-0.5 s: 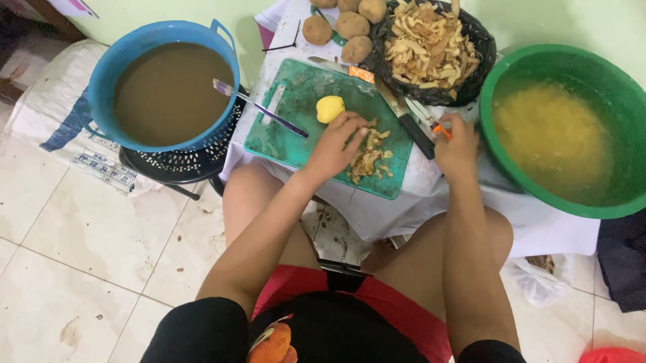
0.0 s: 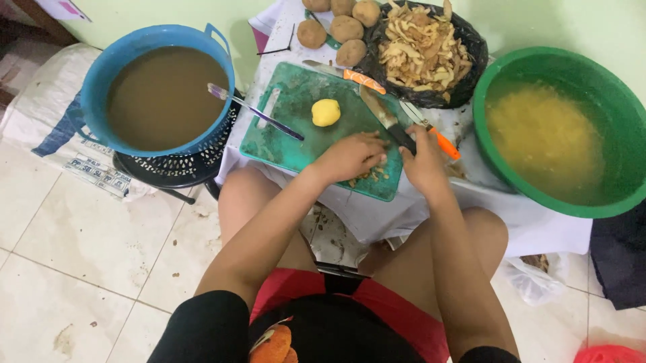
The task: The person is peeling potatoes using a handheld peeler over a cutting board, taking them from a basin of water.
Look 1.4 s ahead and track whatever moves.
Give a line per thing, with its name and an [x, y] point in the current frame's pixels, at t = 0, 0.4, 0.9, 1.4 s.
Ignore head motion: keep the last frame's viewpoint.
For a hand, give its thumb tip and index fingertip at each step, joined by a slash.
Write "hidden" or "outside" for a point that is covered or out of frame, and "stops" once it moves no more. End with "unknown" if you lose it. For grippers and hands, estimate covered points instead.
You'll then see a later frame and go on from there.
black-handled knife: [389, 121] [400, 157] [386, 181] [357, 180]
small pile of potato peels: [370, 168] [364, 163] [364, 163] [355, 145]
left hand: [386, 155]/[389, 155] [362, 130]/[372, 131] [348, 128]/[350, 116] [338, 129]/[343, 115]
right hand: [403, 148]/[408, 133] [415, 178]/[409, 173] [390, 206]/[393, 194] [360, 199]/[363, 188]

